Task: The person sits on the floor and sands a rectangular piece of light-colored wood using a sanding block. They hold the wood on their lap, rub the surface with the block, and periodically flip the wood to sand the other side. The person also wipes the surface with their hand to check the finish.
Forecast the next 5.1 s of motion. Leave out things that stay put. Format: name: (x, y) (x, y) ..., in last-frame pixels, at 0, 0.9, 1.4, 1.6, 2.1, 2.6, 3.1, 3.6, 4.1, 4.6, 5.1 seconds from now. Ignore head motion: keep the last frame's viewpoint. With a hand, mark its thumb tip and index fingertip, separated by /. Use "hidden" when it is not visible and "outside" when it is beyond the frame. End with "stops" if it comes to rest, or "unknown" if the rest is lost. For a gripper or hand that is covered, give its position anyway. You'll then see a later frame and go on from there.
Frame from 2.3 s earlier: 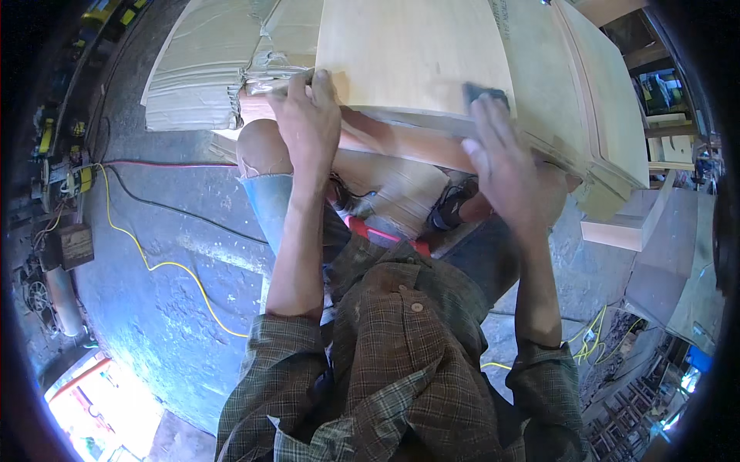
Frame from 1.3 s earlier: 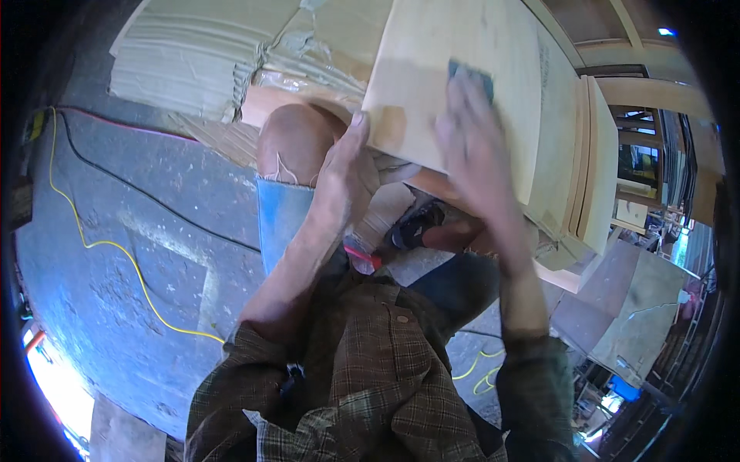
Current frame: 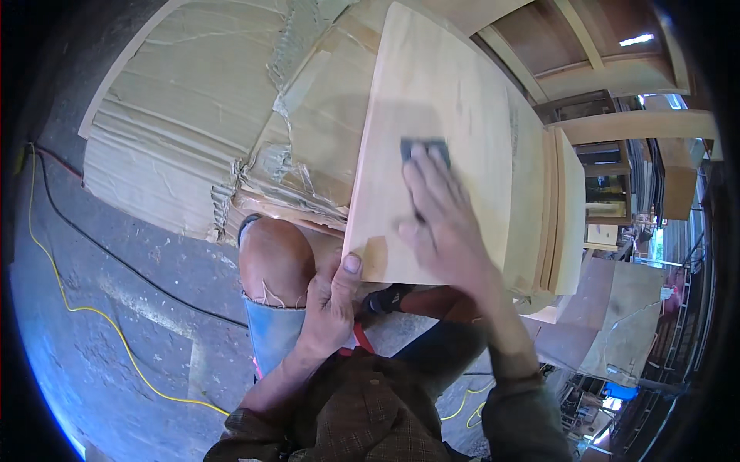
light rectangular wooden board: (439, 144) (429, 179) (468, 188) (471, 184) (465, 175) (455, 175) (452, 175) (455, 177) (453, 171) (456, 165) (454, 162)
dark gray-green sanding block: (427, 169) (440, 208) (446, 229) (453, 248) (447, 219) (440, 254) (436, 230) (445, 210) (439, 236) (439, 210) (459, 229)
left hand: (349, 255)/(371, 243) (343, 247)/(357, 231) (398, 250)/(383, 237) (417, 107)/(410, 71) (422, 91)/(422, 64) (412, 79)/(407, 50) stops
right hand: (407, 195)/(412, 146) (386, 155)/(381, 114) (419, 262)/(428, 219) (417, 282)/(435, 239) (413, 253)/(426, 214) (398, 287)/(418, 249) (407, 258)/(415, 227) (408, 259)/(422, 219) (396, 268)/(419, 231) (397, 254)/(419, 213) (426, 274)/(456, 230)

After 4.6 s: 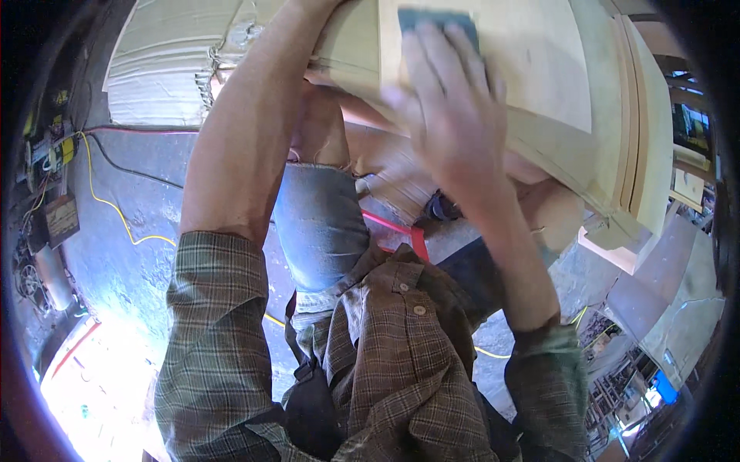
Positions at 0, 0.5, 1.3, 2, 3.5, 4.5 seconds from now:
dark gray-green sanding block: (441, 49) (472, 67) (451, 78) (447, 54) (429, 55) (431, 105)
right hand: (396, 107)/(415, 54) (436, 130)/(469, 70) (384, 133)/(425, 42) (379, 125)/(415, 29) (372, 114)/(398, 47) (374, 130)/(396, 62)

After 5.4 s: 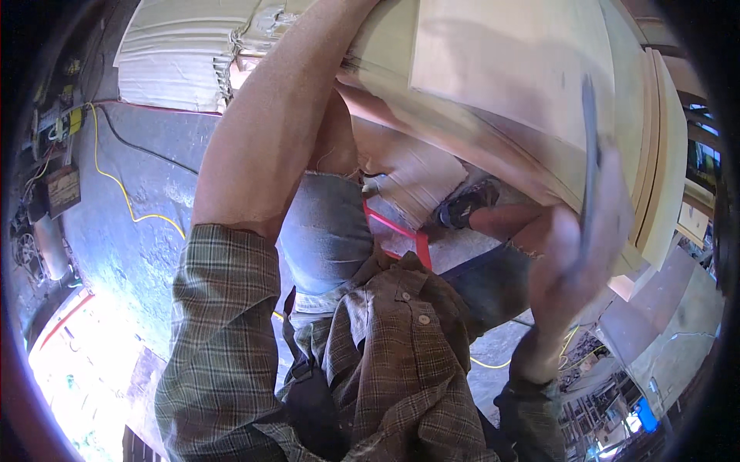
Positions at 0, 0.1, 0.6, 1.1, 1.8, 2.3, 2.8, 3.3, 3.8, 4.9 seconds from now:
light rectangular wooden board: (513, 45) (513, 44) (518, 41) (529, 38) (517, 36) (520, 39) (532, 42) (538, 54) (530, 51) (512, 96)
dark gray-green sanding block: (590, 167) (522, 128) (486, 54) (498, 59) (502, 59) (505, 60) (509, 82) (513, 104) (506, 124) (482, 90)
right hand: (525, 204)/(544, 151) (487, 155)/(513, 101) (416, 103)/(459, 34) (412, 113)/(461, 39) (465, 284)/(476, 210) (439, 100)/(472, 38) outside (467, 134)/(490, 81) (465, 155)/(481, 104) (460, 111)/(474, 60)

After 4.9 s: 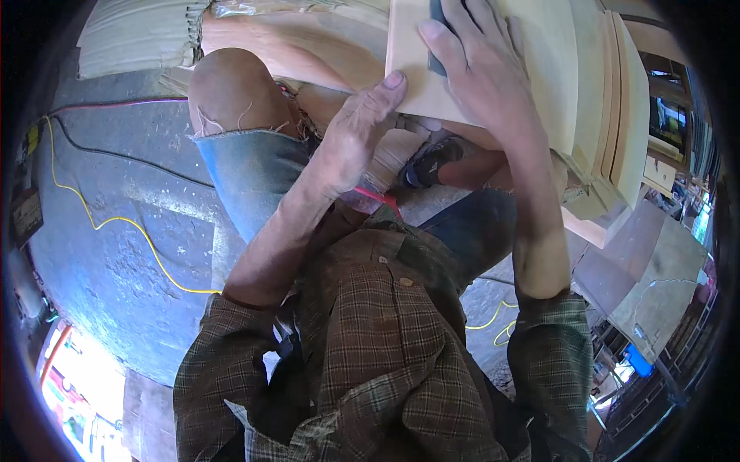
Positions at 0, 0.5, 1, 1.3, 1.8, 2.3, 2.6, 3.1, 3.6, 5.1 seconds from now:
light rectangular wooden board: (488, 29) (478, 29) outside outside outside outside outside outside (477, 5) (473, 15)
dark gray-green sanding block: (457, 29) (456, 50) (455, 73) outside outside outside outside outside (546, 94) (558, 8)
left hand: (397, 75)/(437, 89) (402, 78)/(433, 86) (411, 95)/(421, 90) (417, 94)/(434, 97) (417, 90)/(422, 79) (427, 104)/(414, 95) (420, 101)/(410, 93) (416, 111)/(405, 101) (456, 135)/(457, 130) (471, 133)/(468, 130)
right hand: (437, 47)/(448, 5) outside (421, 94)/(434, 35) outside outside outside outside outside (520, 108)/(537, 67) (547, 10)/outside

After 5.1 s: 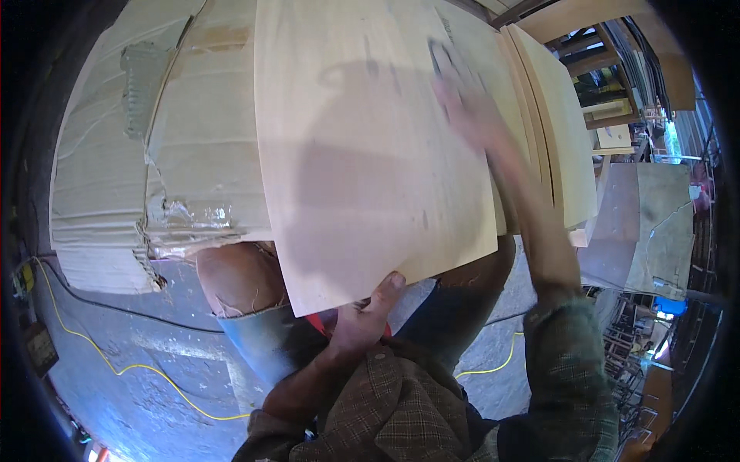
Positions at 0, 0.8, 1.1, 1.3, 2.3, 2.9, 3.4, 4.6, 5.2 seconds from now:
light rectangular wooden board: (364, 144) (360, 141) (362, 150) (371, 151) (360, 148) (369, 167) (371, 137) (374, 144) (387, 159)
dark gray-green sanding block: (449, 72) (434, 59) (476, 231) (437, 60) hidden hidden (432, 259) (392, 26) (451, 266)
left hand: (396, 275)/(396, 266) (382, 279)/(379, 265) (379, 285)/(381, 272) (389, 287)/(388, 280) (396, 284)/(394, 270) (377, 282)/(378, 273) (359, 282)/(371, 287) (366, 291)/(372, 281) (328, 266)/(362, 232)
right hand: (437, 83)/(438, 48) (427, 85)/(419, 55) (463, 266)/(462, 221) (429, 74)/(421, 34) (387, 16)/outside (379, 68)/(372, 31) (412, 288)/(407, 237) (374, 45)/(373, 13) (427, 298)/(439, 247)

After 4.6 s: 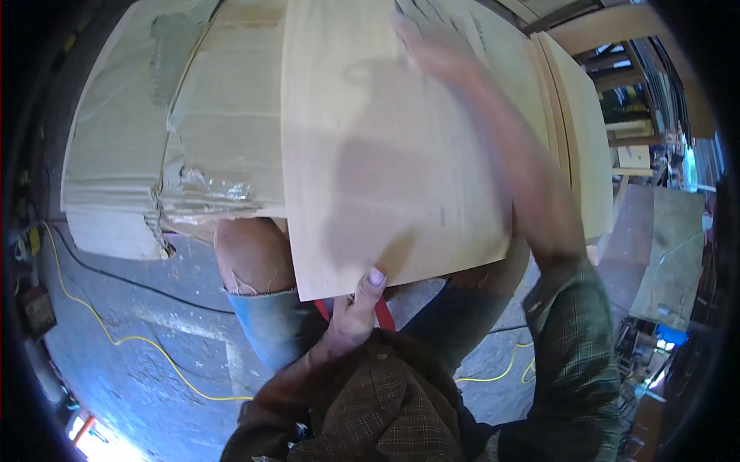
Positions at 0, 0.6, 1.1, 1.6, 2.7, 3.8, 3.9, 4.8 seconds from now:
light rectangular wooden board: (393, 129) (405, 141) (434, 188) (408, 139) (618, 13) hidden hidden (392, 189)
dark gray-green sanding block: (416, 17) (464, 257) (502, 305) (485, 292) (471, 289) (453, 279) (456, 280) (565, 215)
left hand: (375, 276)/(382, 267) (338, 244)/(375, 216) (386, 323)/(407, 283) (424, 187)/(428, 127) unknown
right hand: (398, 35)/(398, 4) (437, 289)/(452, 236) (512, 321)/(497, 293) (505, 299)/(491, 275) (500, 289)/(475, 259) (482, 284)/(459, 264) (481, 285)/(464, 264) (594, 224)/(572, 200)

